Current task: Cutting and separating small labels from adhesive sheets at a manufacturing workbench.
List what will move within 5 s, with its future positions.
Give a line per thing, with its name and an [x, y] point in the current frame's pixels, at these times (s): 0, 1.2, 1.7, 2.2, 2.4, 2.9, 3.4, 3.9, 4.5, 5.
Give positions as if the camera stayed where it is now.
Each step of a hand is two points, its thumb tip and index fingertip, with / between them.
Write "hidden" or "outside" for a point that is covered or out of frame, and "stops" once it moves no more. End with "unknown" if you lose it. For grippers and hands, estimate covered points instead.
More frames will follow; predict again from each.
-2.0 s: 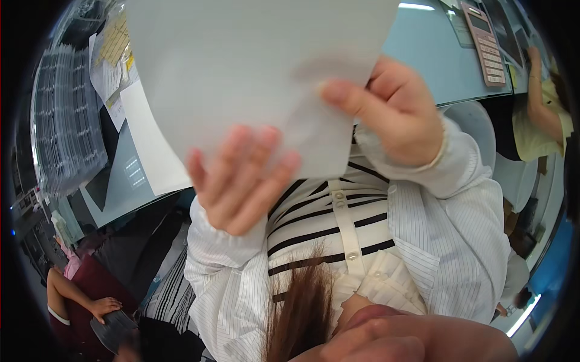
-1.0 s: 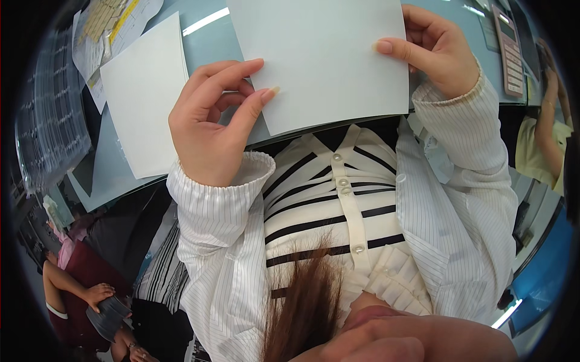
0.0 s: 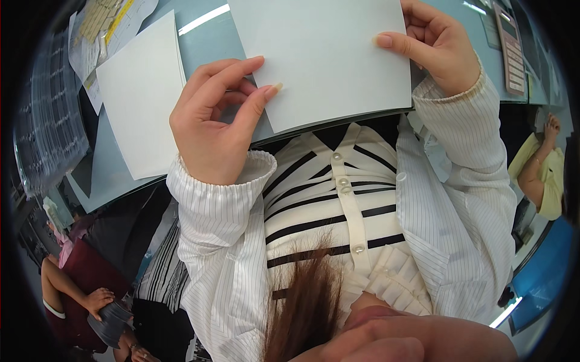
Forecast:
white backing sheet: [324, 47] [313, 37] [302, 38] [301, 43] [303, 42] [306, 40] [302, 42] [311, 36] [322, 33] [324, 35]
left hand: [265, 90]/[259, 63] [274, 77]/[301, 40] [269, 97]/[287, 62] [280, 87]/[279, 29] [283, 102]/[290, 53] [254, 61]/[269, 35] [256, 65]/[269, 37] [244, 31]/outside [252, 26]/outside [248, 21]/outside
right hand: [379, 36]/[373, 13] [359, 90]/[348, 58] [354, 90]/[341, 57] [353, 90]/[342, 56] [353, 90]/[339, 56] [350, 89]/[338, 54] [344, 87]/[334, 54] [326, 107]/[320, 83] [301, 119]/[293, 115] [302, 120]/[296, 114]

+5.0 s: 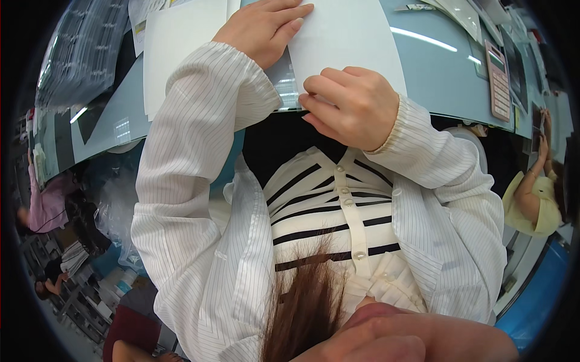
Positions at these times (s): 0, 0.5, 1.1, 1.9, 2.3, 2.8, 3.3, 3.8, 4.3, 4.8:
white backing sheet: [346, 41] [344, 39] [344, 31] [398, 32] [398, 42] [384, 46] [366, 64] [364, 61] [386, 60] [391, 49]
left hand: [294, 18]/[300, 6] [297, 12]/[300, 4] [299, 14]/[304, 6] outside outside [312, 20]/[322, 17] [302, 28]/[322, 19] [303, 29]/[323, 17] [310, 26]/[321, 18] outside
right hand: [315, 106]/[313, 97] [317, 101]/[318, 95] [344, 85]/[339, 79] [474, 39]/[466, 34] [432, 9]/[426, 11] [408, 30]/outside [375, 54]/[361, 33] [370, 52]/[358, 21] [393, 54]/[391, 23] [412, 17]/[406, 24]

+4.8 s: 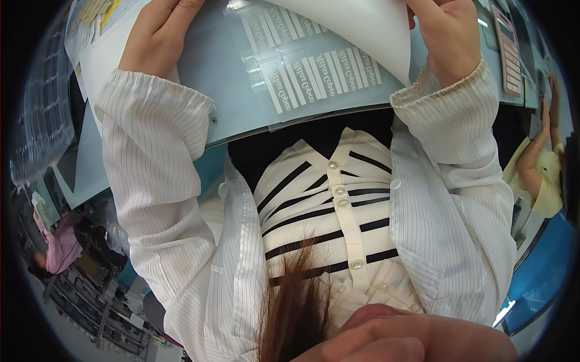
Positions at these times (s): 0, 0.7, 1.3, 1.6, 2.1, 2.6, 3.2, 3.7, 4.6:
white backing sheet: [358, 16] outside [304, 26] [292, 23] [154, 4] [299, 69] [318, 62] [322, 73] [308, 71]
clear film with printed labels: [306, 52] [306, 52] [263, 38] [233, 31] [169, 24] [295, 68] [316, 62] [322, 73] [309, 70]
left hand: outside outside [258, 69]/outside [293, 136]/[309, 68] [96, 147]/[90, 112] [167, 64]/[186, 54] [203, 82]/[214, 71] [196, 86]/[219, 79] [209, 92]/[205, 78]
right hand: outside outside [345, 140]/[324, 108] [337, 129]/[335, 63] [395, 79]/[417, 16] [385, 74]/[369, 42] [403, 87]/[390, 52] [407, 84]/[393, 46] [401, 96]/[392, 59]

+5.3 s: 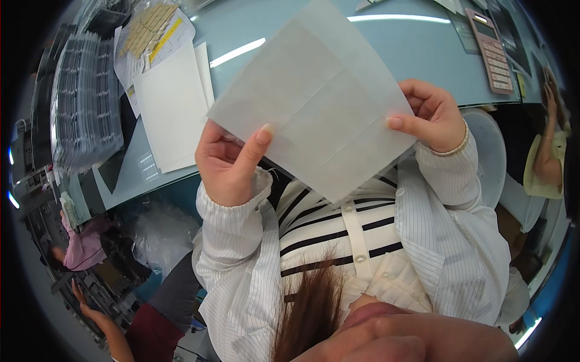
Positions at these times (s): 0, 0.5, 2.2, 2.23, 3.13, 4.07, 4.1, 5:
white backing sheet: [315, 101] [283, 87] [306, 85] [305, 87] [295, 129] [328, 62] [333, 58] [333, 73]
clear film with printed labels: [315, 101] [282, 87] [354, 49] [354, 49] [354, 49] hidden hidden hidden
left hand: [265, 130]/[245, 102] [213, 110]/[196, 85] [370, 147]/[368, 108] [370, 148]/[369, 109] [337, 156]/[342, 131] [271, 158]/[270, 155] [263, 157]/[263, 154] [259, 157]/[259, 151]
right hand: [389, 125]/[380, 95] [407, 88]/[386, 84] [383, 62]/[382, 51] [385, 68]/[383, 57] [378, 169]/[380, 151] [445, 47]/[450, 35] [438, 40]/[441, 29] [411, 38]/[411, 30]

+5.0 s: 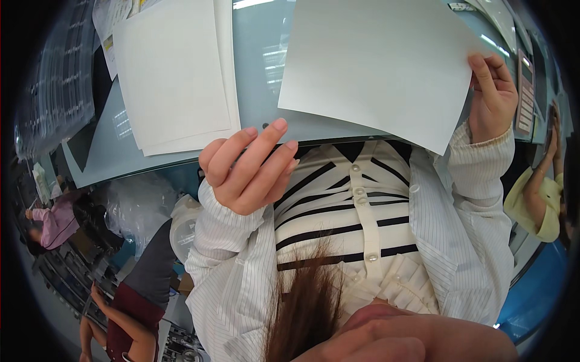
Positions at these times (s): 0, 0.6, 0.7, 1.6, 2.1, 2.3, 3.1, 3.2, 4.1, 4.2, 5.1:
white backing sheet: [376, 59] [378, 64] [379, 65] [376, 64] [387, 67] [390, 66] [367, 84] [369, 88] [373, 74] [374, 73] [367, 75]
left hand: [286, 148]/[286, 139] [299, 152]/[291, 135] [299, 151]/[292, 134] [313, 153]/[309, 113] [339, 171]/[319, 115] [343, 175]/[325, 117] [397, 187]/[396, 147] [397, 190]/[396, 151] [315, 118]/[321, 87] [319, 118]/[322, 86] [323, 123]/[322, 76]
right hand: [475, 61]/[475, 52] [479, 66]/[480, 55] [479, 65]/[480, 55] [479, 64]/[482, 55] [471, 57]/[479, 60] [478, 65]/[481, 64] [441, 69]/[444, 71] [445, 83]/[447, 82] [447, 74]/[454, 67] [447, 74]/[454, 66] [437, 104]/[438, 94]

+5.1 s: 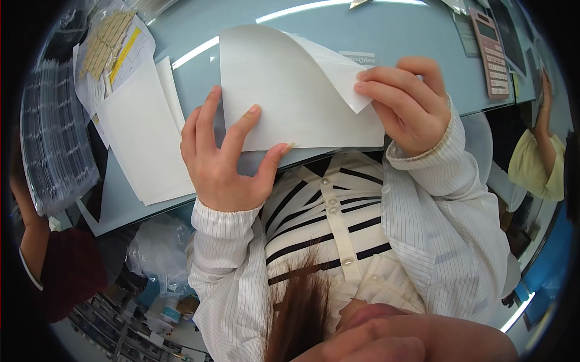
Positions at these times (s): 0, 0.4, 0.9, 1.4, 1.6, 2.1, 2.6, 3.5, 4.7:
white backing sheet: [295, 91] [293, 114] [305, 161] [306, 152] [323, 72] [315, 88] [297, 99] [255, 128] [302, 75]
clear film with printed labels: [358, 59] [302, 72] [299, 96] [295, 94] hidden hidden hidden [350, 76] hidden
left hand: [274, 145]/[252, 108] [275, 143]/[235, 105] [263, 135]/[233, 105] [289, 151]/[217, 96] [289, 165]/[182, 98] [239, 165]/[240, 167] [215, 165]/[223, 175] [136, 171]/[147, 152] [226, 134]/[204, 102]
right hand: [384, 90]/[372, 81] [378, 150]/[373, 137] [408, 172]/[425, 160] [468, 167]/[469, 149] [484, 118]/[489, 98] [434, 48]/[424, 34] [403, 44]/[389, 41] [391, 171]/[365, 117] [396, 76]/[390, 57]

